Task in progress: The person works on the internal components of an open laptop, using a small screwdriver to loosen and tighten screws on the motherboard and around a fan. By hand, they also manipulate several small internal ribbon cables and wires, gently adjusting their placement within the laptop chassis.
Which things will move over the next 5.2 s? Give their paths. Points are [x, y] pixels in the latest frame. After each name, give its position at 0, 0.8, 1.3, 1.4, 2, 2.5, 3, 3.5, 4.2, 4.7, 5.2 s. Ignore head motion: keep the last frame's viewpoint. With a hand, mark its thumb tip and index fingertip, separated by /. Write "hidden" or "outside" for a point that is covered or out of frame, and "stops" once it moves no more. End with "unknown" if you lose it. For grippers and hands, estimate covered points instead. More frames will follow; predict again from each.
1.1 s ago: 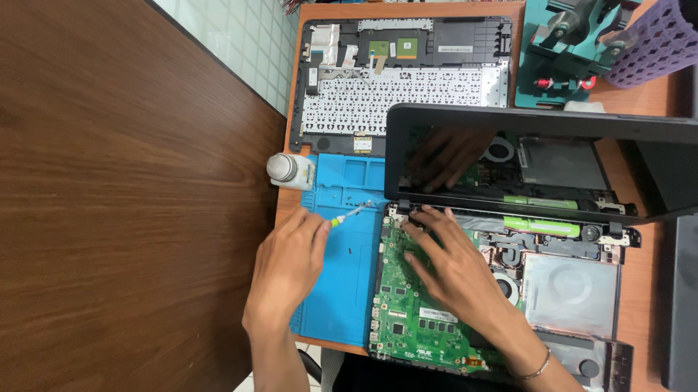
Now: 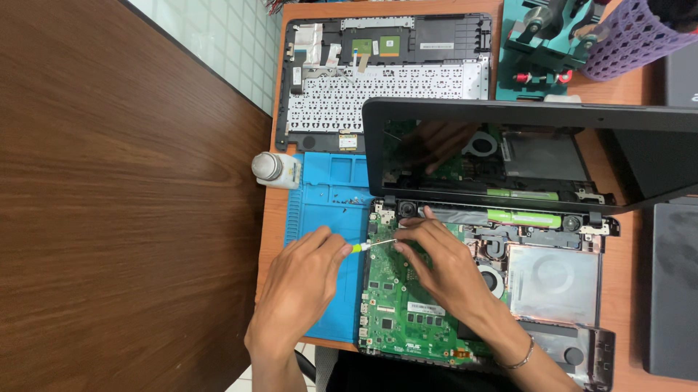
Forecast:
small green-handled screwdriver: [362, 247] [325, 243] [302, 260] [303, 260] [309, 264] [324, 263] [355, 267] [364, 266] [368, 267] [374, 263] [372, 248]
tiny black screw: [339, 248] [339, 248] [339, 248] [339, 248] [339, 248] [356, 248] [387, 253] [396, 254] [399, 256] hidden hidden
left hand: [345, 251]/[337, 259] [312, 248]/[305, 257] [298, 261]/[292, 265] [298, 263]/[293, 268] [303, 268]/[299, 270] [310, 265]/[305, 273] [341, 269]/[333, 273] [352, 269]/[342, 273] [358, 269]/[347, 274] [368, 271]/[355, 273] [371, 253]/[356, 256]
right hand: [397, 250]/[398, 238] [386, 253]/[387, 241] [358, 235]/[361, 227] [357, 231]/[359, 224] [357, 231]/[356, 219] [372, 257]/[363, 233] [388, 262]/[387, 250] [400, 261]/[399, 253] [403, 263]/[399, 253] [405, 262]/[403, 252] [406, 258]/[402, 237]

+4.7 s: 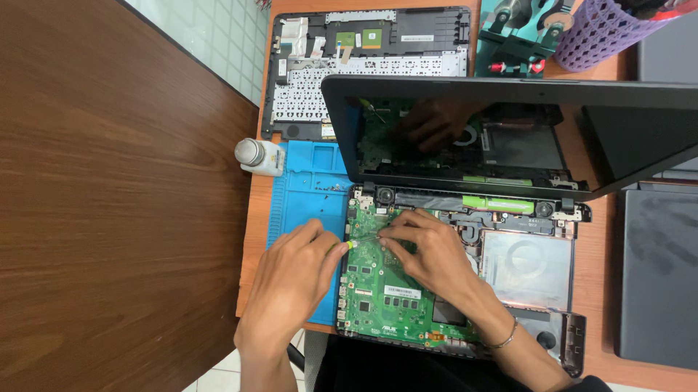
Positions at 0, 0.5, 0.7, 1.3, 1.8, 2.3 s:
small green-handled screwdriver: [350, 244] [348, 229] [345, 211] [356, 201] hidden hidden
left hand: [344, 250]/[333, 253] [346, 233]/[333, 236] [342, 215]/[327, 220] [352, 204]/[338, 209] [354, 204]/[345, 203] [345, 211]/[357, 199]
right hand: [385, 246]/[383, 236] [385, 242]/[382, 222] [389, 239]/[386, 220] stops

